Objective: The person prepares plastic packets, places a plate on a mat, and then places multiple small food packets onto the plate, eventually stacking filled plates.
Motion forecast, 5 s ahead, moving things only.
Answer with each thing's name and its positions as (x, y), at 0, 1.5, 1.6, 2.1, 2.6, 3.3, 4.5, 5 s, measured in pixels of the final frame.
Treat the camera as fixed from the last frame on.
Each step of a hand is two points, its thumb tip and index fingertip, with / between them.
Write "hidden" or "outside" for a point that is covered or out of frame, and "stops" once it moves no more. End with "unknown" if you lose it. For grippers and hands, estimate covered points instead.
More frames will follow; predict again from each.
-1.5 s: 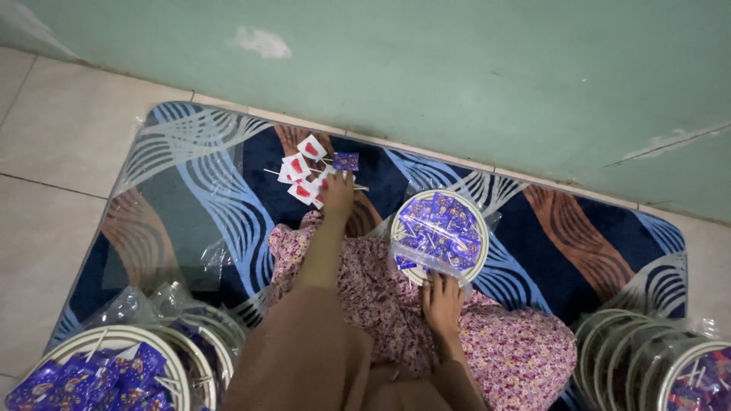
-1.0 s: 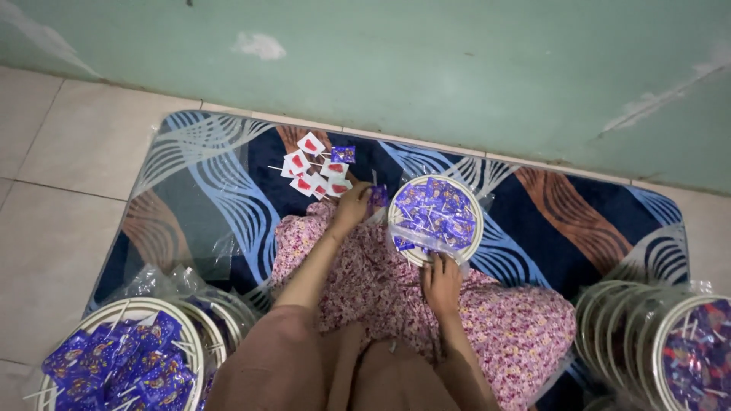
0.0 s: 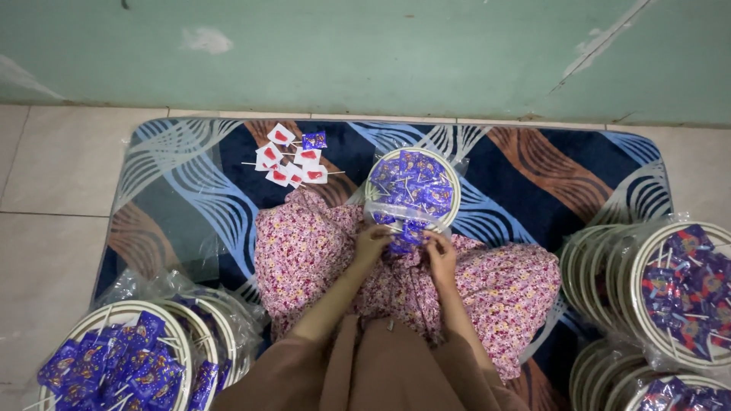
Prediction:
bunch of purple lollipop packets: (408, 236) (412, 223) (413, 222) (408, 221) (408, 221) (408, 221) hidden hidden
bunch of purple and white lollipop packets: (275, 150) (275, 150) (275, 150) (275, 150) (273, 141) (290, 159) (371, 212) (408, 241)
left hand: (396, 238)/(390, 226) (408, 224)/(401, 219) (407, 226)/(399, 217) (355, 186)/(354, 184) (307, 153)/(283, 133) (298, 163)/(298, 161) (357, 212)/(354, 195) (399, 234)/(396, 222)
right hand: (424, 246)/(422, 232) (405, 236)/(424, 218) (406, 234)/(426, 217) (405, 232)/(422, 219) (405, 228)/(421, 217) (403, 229)/(420, 216) (411, 232)/(422, 217) (413, 233)/(414, 224)

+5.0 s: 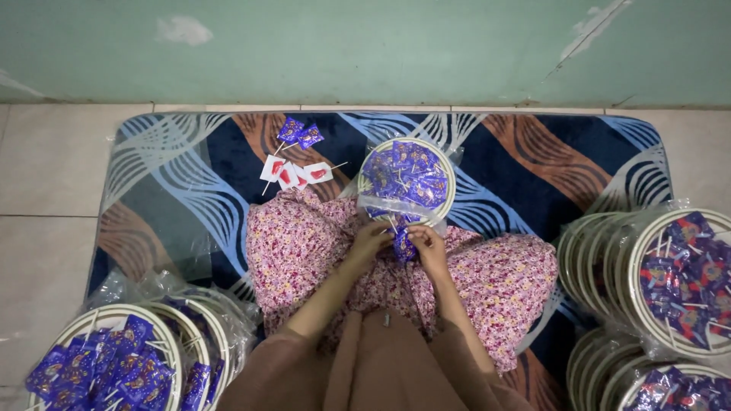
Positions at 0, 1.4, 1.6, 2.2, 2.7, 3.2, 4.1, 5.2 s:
bunch of purple and white lollipop packets: (403, 241) (397, 221) (397, 220) hidden hidden hidden hidden hidden
bunch of purple and white lollipop packets: (279, 171) (279, 171) (279, 171) (277, 173) (295, 169) (329, 163) (402, 227) (397, 221)
left hand: (394, 233)/(391, 221) (392, 231)/(394, 221) (392, 234)/(394, 219) (307, 195)/(277, 163) (306, 174)/(306, 155) (325, 163)/(318, 156) (386, 220)/(387, 220) (388, 228)/(397, 216)
right hand: (407, 233)/(409, 224) (400, 232)/(407, 219) (402, 231)/(413, 217) (398, 236)/(401, 222) (397, 236)/(402, 222) (402, 236)/(407, 222) (415, 240)/(416, 228) (396, 218)/(396, 203)

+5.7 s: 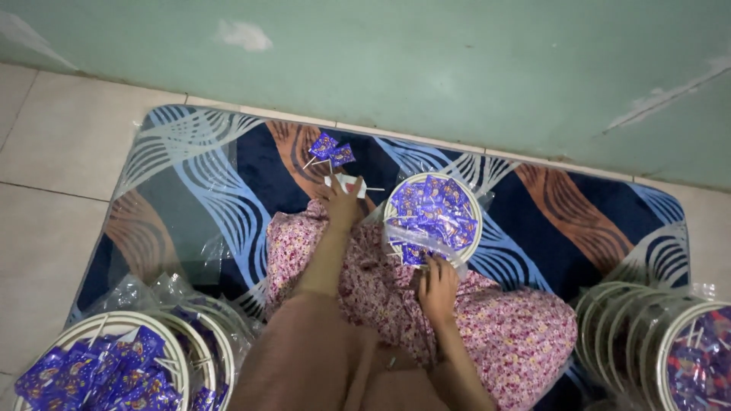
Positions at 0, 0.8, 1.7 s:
bunch of purple and white lollipop packets: (337, 163) (339, 153) (351, 155)
left hand: (354, 201)/(359, 178) (331, 160)/(329, 149) (350, 162)/(344, 153)

